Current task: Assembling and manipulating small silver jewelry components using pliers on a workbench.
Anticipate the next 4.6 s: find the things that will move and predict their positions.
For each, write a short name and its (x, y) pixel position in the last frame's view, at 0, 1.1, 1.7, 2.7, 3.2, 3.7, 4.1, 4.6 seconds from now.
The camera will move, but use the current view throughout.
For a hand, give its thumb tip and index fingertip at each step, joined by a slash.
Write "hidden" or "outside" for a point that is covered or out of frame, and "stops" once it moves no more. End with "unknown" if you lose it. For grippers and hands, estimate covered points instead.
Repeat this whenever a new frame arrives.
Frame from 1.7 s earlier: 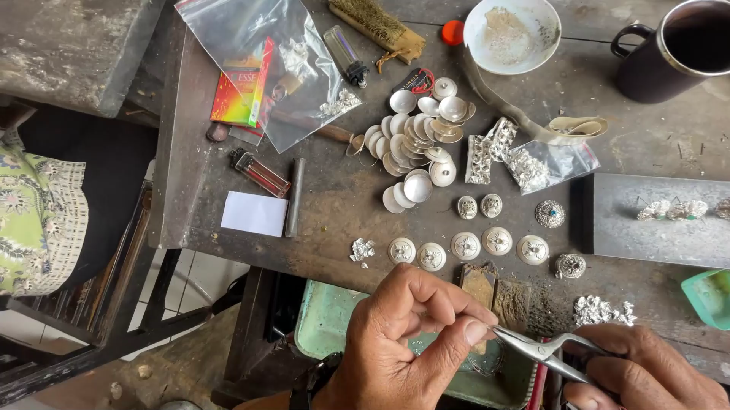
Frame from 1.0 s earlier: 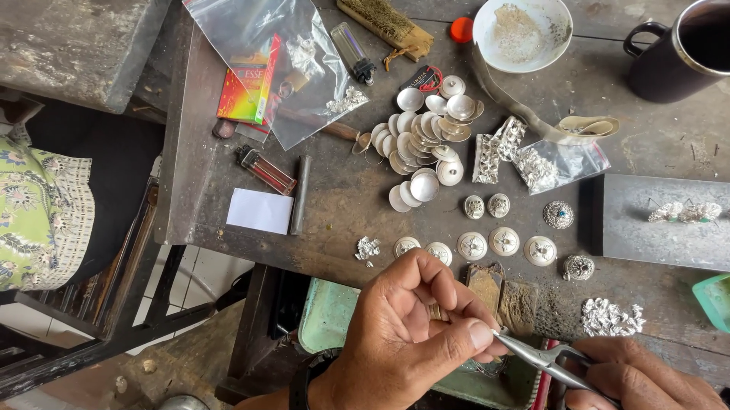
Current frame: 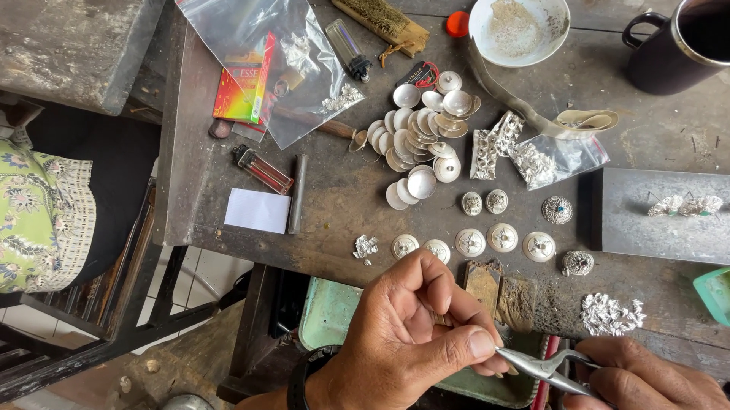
steel jewelry pliers: (543, 369) hidden (711, 306) (729, 371) outside (558, 363) (530, 349) (527, 350)
tiny silver piece: hidden hidden hidden hidden hidden (506, 340) (485, 320) (483, 319)
left hand: (485, 336)/(434, 311) (373, 236)/(370, 242) (488, 306)/(474, 318) (547, 378)/(506, 371) (531, 374)/(484, 354) (493, 336)/(446, 330) (468, 319)/(429, 312) (469, 319)/(430, 312)
right hand: (564, 378)/(583, 400) (721, 375)/(723, 369) (671, 333)/(697, 317) (643, 348)/(698, 408) (543, 378)/(555, 397) (562, 395)/(571, 403) (551, 373)/(548, 376) (545, 368)/(544, 352)

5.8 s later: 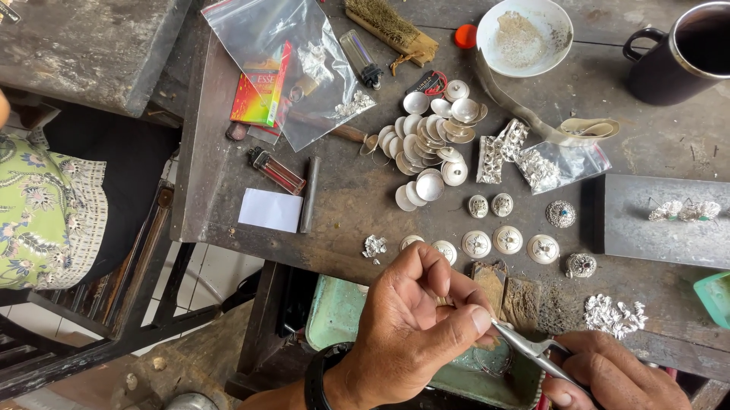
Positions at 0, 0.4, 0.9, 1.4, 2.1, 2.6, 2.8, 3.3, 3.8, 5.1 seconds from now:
steel jewelry pliers: (534, 351) (538, 359) (545, 350) (571, 341) outside (532, 359) (531, 354) (531, 355) (531, 359) (561, 356)
tiny silver piece: (494, 321) (496, 332) (462, 303) hidden hidden hidden hidden hidden hidden hidden
tiny silver piece: hidden hidden hidden hidden (537, 368) (495, 329) (492, 322) (493, 324) (492, 329) hidden
left hand: (482, 314)/(441, 294) (486, 325)/(442, 295) (450, 295)/(413, 280) (358, 241)/(357, 238) (520, 360)/(492, 347) (492, 326)/(454, 313) (486, 318)/(447, 305) (486, 324)/(447, 309) (486, 324)/(441, 305) (409, 266)/(384, 271)
right hand: (550, 368)/(549, 372) (552, 364)/(554, 384) (553, 356)/(551, 365) (573, 355)/(582, 365) (572, 389)/outside (553, 394)/(555, 385) (554, 377)/(551, 386) (551, 378)/(550, 383) (551, 375)/(555, 389) (567, 363)/(564, 376)

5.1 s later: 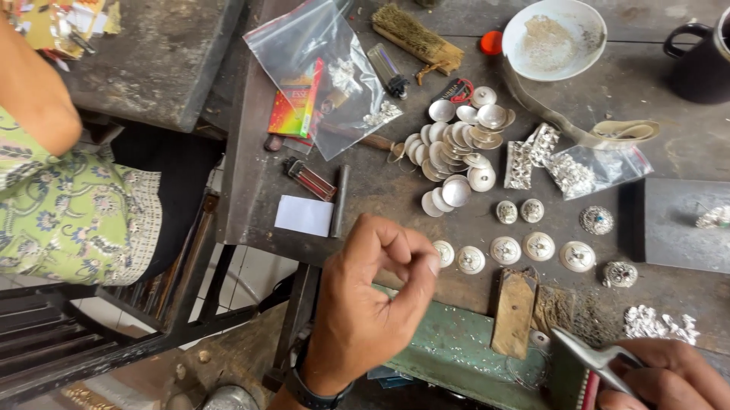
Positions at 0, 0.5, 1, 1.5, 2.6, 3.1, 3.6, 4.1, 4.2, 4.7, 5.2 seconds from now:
steel jewelry pliers: (597, 361) (675, 341) outside outside (668, 298) outside outside (575, 353) (574, 352) (562, 353) (568, 362)
tiny silver piece: hidden hidden hidden hidden hidden hidden hidden (511, 318) (510, 320) (511, 325) (514, 334)
left hand: (433, 261)/(408, 264) (383, 240)/(385, 240) (452, 257)/(426, 277) (546, 333)/(532, 350) (528, 330)/(540, 352) (579, 394)/(535, 361) (553, 372)/(513, 340) (489, 313)/(462, 309) (490, 315)/(462, 313) (496, 322)/(468, 316) (498, 328)/(464, 307)
right hand: (602, 368)/(600, 382) (654, 373)/(640, 356) outside outside (682, 326)/(709, 332) (621, 375)/(640, 389) (568, 403)/(576, 381) (599, 384)/(598, 364) (602, 382)/(600, 368) (593, 384)/(603, 380) (600, 383)/(600, 385)

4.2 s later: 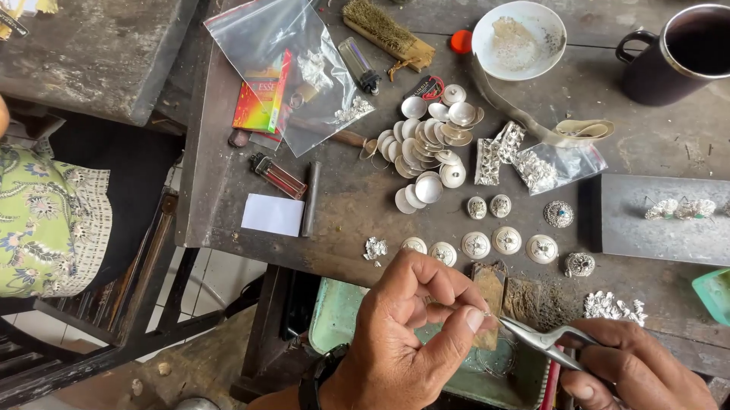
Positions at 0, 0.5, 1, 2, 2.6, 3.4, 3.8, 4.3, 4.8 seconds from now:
steel jewelry pliers: (544, 342) (534, 344) (539, 352) (544, 350) (644, 332) (619, 302) (619, 296) outside (686, 274)
tiny silver piece: (490, 315) (488, 320) (491, 328) (473, 318) hidden hidden hidden hidden hidden
left hand: (471, 311)/(444, 310) (476, 318)/(450, 313) (478, 323)/(444, 304) (459, 313)/(424, 300) (379, 250)/(373, 250) (516, 326)/(504, 343) (524, 332)/(508, 351) (533, 335)/(510, 355) (526, 335)/(508, 354)
right hand: (570, 369)/(567, 356) (562, 371)/(570, 367) (569, 370)/(568, 372) (576, 375)/(573, 369) (662, 369)/(642, 361) (635, 327)/(671, 345) (636, 328)/(666, 340) (698, 306)/(727, 326) (662, 301)/(683, 292)

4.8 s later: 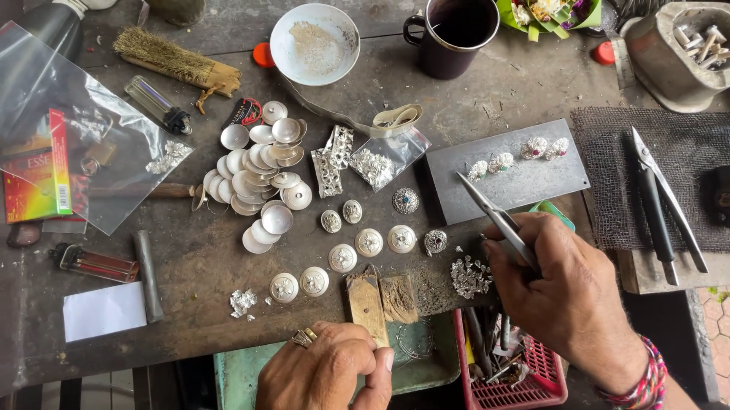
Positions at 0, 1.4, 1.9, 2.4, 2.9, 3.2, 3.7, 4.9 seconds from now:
steel jewelry pliers: (501, 220) (438, 214) (437, 217) (429, 371) (435, 342) (438, 324) (416, 332) (412, 350)
tiny silver piece: hidden hidden hidden hidden hidden hidden (353, 332) (358, 352)
left hand: (378, 340)/(367, 367) (379, 350)/(366, 383) (382, 347)/(365, 377) (403, 366)/(367, 362) (399, 359)/(359, 358) (354, 345)/(314, 354) (315, 349)/(282, 359) (332, 357)/(286, 353)
right hand: (492, 249)/(503, 237) (466, 259)/(486, 258) (469, 257)/(480, 254) (446, 381)/(463, 378) (428, 384)/(423, 368) (445, 370)/(444, 355) (439, 338)/(439, 339) (433, 355)/(443, 363)

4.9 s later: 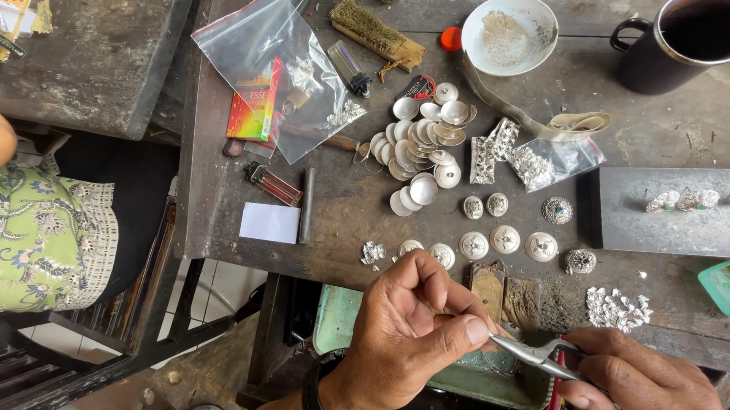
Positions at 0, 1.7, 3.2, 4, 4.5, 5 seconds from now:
steel jewelry pliers: (537, 356) hidden (678, 260) (592, 396) outside (581, 380)
left hand: (482, 326)/(436, 308) (402, 255)/(395, 271) (517, 348)/(500, 372) (534, 360)/(499, 364) (541, 382)/(498, 357) (514, 362)/(480, 350)
right hand: (566, 369)/(568, 383) outside/(711, 324) (637, 305)/(671, 292) (571, 385)/(623, 406) (579, 376)/outside (565, 398)/(595, 402)

